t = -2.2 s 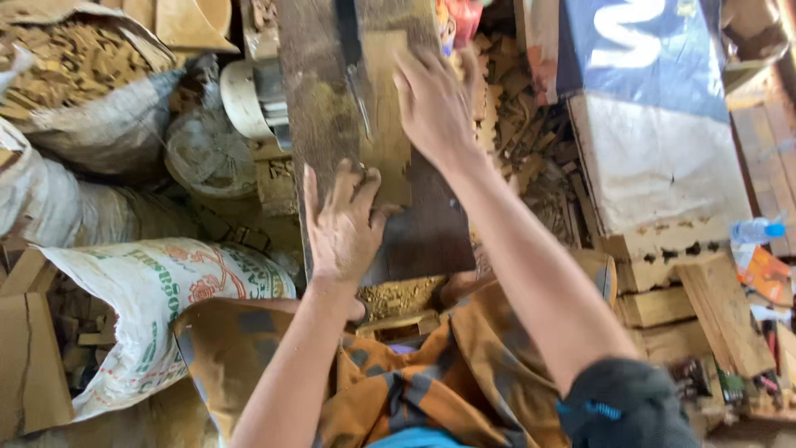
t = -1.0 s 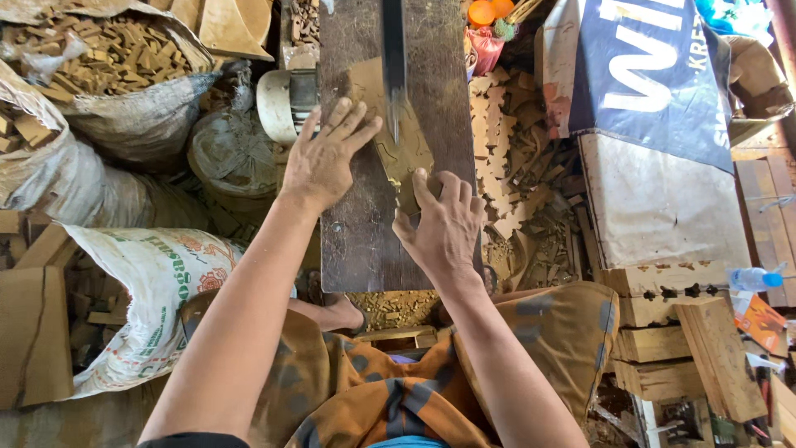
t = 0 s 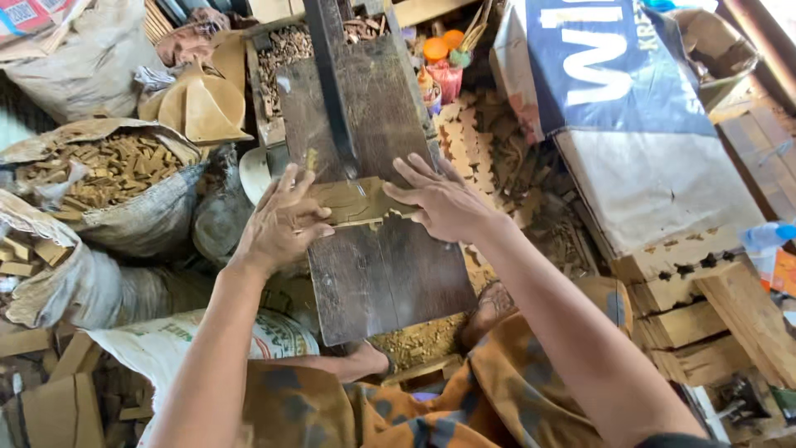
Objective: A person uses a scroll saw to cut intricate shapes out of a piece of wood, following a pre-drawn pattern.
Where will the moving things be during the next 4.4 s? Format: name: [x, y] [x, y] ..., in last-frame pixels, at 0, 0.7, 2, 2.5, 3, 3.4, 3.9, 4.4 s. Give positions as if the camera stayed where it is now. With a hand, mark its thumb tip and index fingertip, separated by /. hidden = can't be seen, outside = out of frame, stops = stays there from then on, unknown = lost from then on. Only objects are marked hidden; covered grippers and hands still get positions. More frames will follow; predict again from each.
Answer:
patterned wooden board: [348, 202] [346, 208] [347, 197] [356, 183] [355, 182] [352, 179] [352, 171] [382, 147]
left hand: [337, 232]/[325, 214] [341, 248]/[331, 236] [331, 216]/[330, 211] [353, 190]/[337, 175] [352, 188]/[336, 171] [355, 191]/[332, 179] [353, 187]/[325, 172] [352, 192]/[345, 181]
right hand: [414, 215]/[384, 187] [419, 196]/[374, 181] [413, 223]/[404, 195] [399, 242]/[404, 207] [396, 237]/[401, 205] [404, 229]/[404, 197] [406, 211]/[401, 179] [419, 197]/[432, 148]

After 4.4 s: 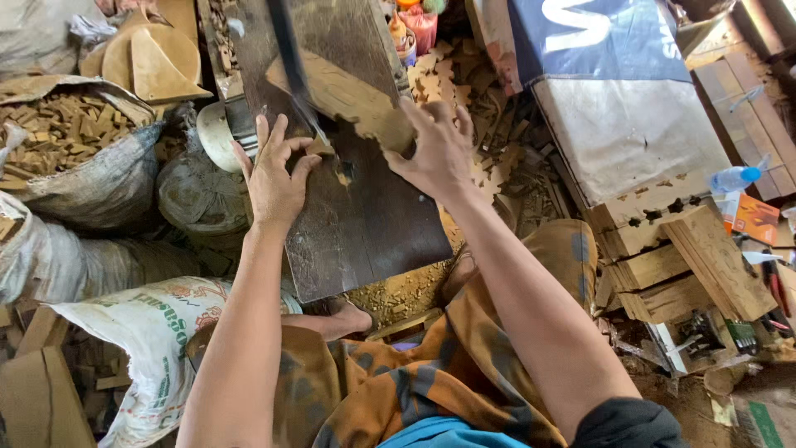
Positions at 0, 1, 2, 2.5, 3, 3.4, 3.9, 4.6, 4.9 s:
patterned wooden board: [348, 101] [456, 219] [348, 214] [349, 212] [346, 206] [346, 206] [343, 208] stops
left hand: [320, 149]/[312, 138] [196, 423]/[181, 406] [347, 271]/[321, 245] [346, 270]/[321, 242] [345, 266]/[319, 240] [344, 266]/[319, 239] [343, 265]/[320, 239] [339, 261]/[313, 233] [344, 258]/[314, 231]
right hand: [390, 154]/[401, 101] [499, 265]/[469, 211] [377, 169]/[372, 147] [379, 164]/[369, 145] [375, 159]/[364, 142] [373, 158]/[363, 140] [373, 156]/[363, 134] [366, 158]/[360, 137] [366, 154]/[358, 134]

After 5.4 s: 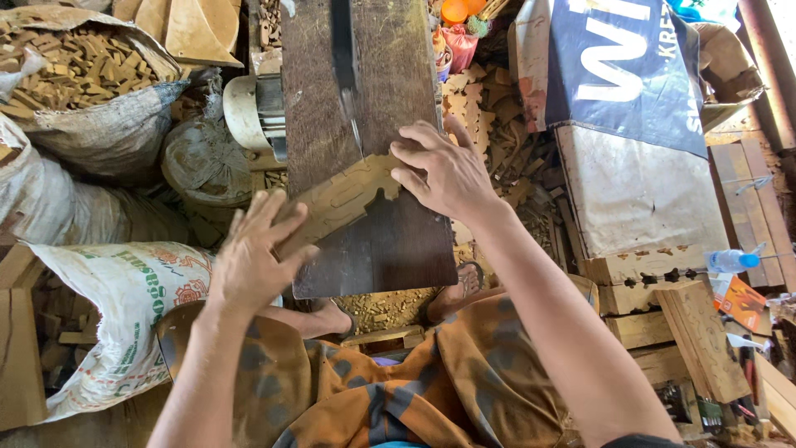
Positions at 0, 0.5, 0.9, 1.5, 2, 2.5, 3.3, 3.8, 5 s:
patterned wooden board: [342, 198] [338, 176] [340, 157] [334, 157] [336, 177] [337, 193] [374, 208] [390, 204] [384, 179]
left hand: [319, 246]/[304, 208] [295, 164]/[292, 153] [310, 129]/[308, 105] [303, 135]/[297, 122] [287, 194]/[283, 170] [288, 248]/[287, 205] [374, 298]/[365, 266] [427, 282]/[403, 257] [346, 134]/[328, 119]
right hand: [394, 168]/[393, 153] [378, 200]/[395, 178] [352, 224]/[384, 188] [367, 214]/[387, 183] [395, 202]/[390, 164] [404, 178]/[389, 146] [382, 150]/[359, 128] [361, 145]/[345, 124] [386, 201]/[414, 148]

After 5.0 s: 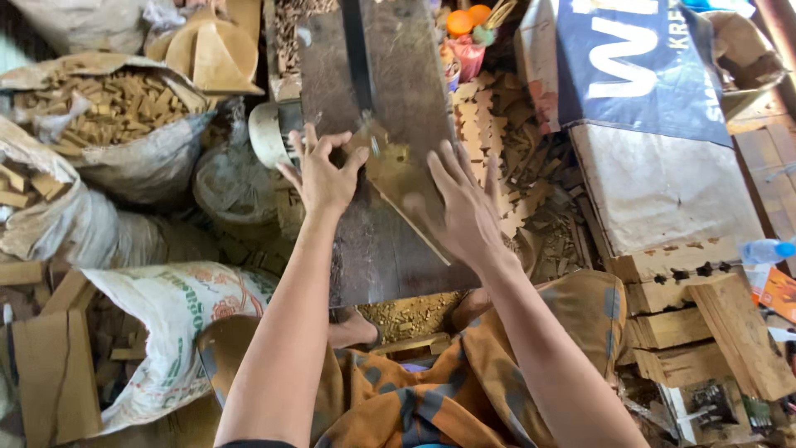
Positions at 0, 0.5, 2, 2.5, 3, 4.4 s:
patterned wooden board: [404, 187] [409, 178] [402, 176] [404, 176] [403, 173] [396, 160]
left hand: [366, 148]/[348, 135] [366, 142]/[344, 133] [378, 122]/[364, 118] [390, 114]/[380, 110] [390, 147]/[383, 109] [375, 168]/[336, 143]
right hand: [408, 207]/[431, 155] [415, 222]/[434, 161] [386, 227]/[423, 184] [382, 221]/[418, 186] [382, 213]/[417, 181] [417, 183]/[398, 146]

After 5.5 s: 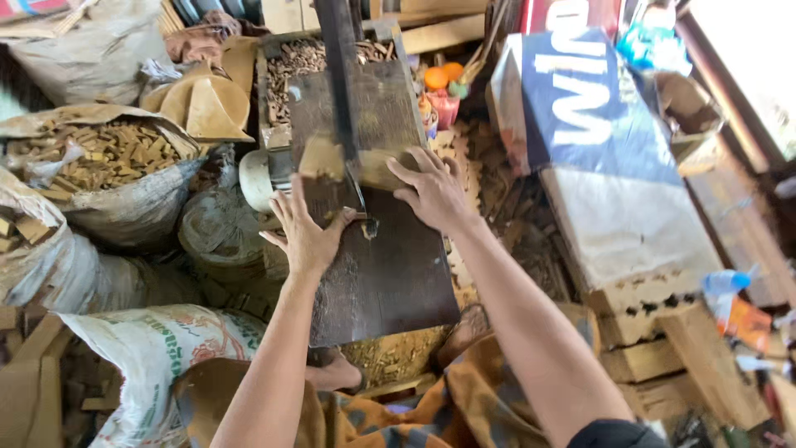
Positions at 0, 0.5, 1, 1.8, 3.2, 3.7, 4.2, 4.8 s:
patterned wooden board: [371, 165] [451, 230] [446, 283] [386, 263] [374, 254] [368, 255] [369, 254] [369, 249]
small wood offcut: [353, 217] [175, 383] hidden hidden hidden hidden hidden hidden
left hand: [355, 204]/[295, 173] [172, 394]/[164, 385] outside [368, 335]/[348, 298] [363, 317]/[339, 290] stops
right hand: [393, 194]/[388, 167] [478, 270]/[485, 228] [496, 310]/[482, 273] [410, 224]/[406, 201] [394, 213]/[385, 194] [391, 212]/[383, 191] stops

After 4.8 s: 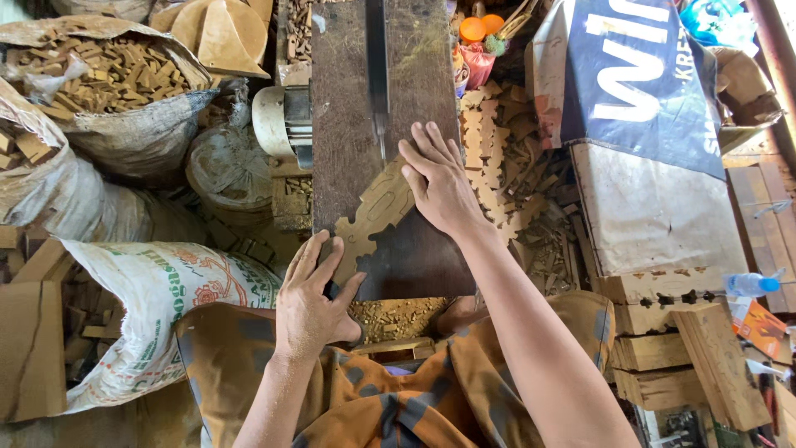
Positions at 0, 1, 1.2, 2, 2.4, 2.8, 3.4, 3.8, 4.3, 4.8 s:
patterned wooden board: [378, 208] [370, 191] [368, 186] [362, 172] [360, 178] [363, 190] [370, 202] [382, 212] [391, 205] [399, 206]
left hand: [362, 274]/[341, 241] [317, 183]/[305, 172] [334, 147]/[314, 134] [334, 138]/[322, 116] [306, 159]/[304, 143] [306, 216]/[299, 191] [301, 267]/[307, 232] [343, 282]/[341, 273] [385, 294]/[371, 272] [424, 284]/[404, 275]
right hand: [403, 167]/[398, 141] [402, 226]/[415, 181] [380, 229]/[409, 189] [374, 221]/[406, 186] [387, 218]/[407, 175] [404, 208]/[410, 175] [408, 168]/[404, 149] [393, 162]/[386, 144] [394, 143]/[380, 134] [383, 147]/[379, 134]

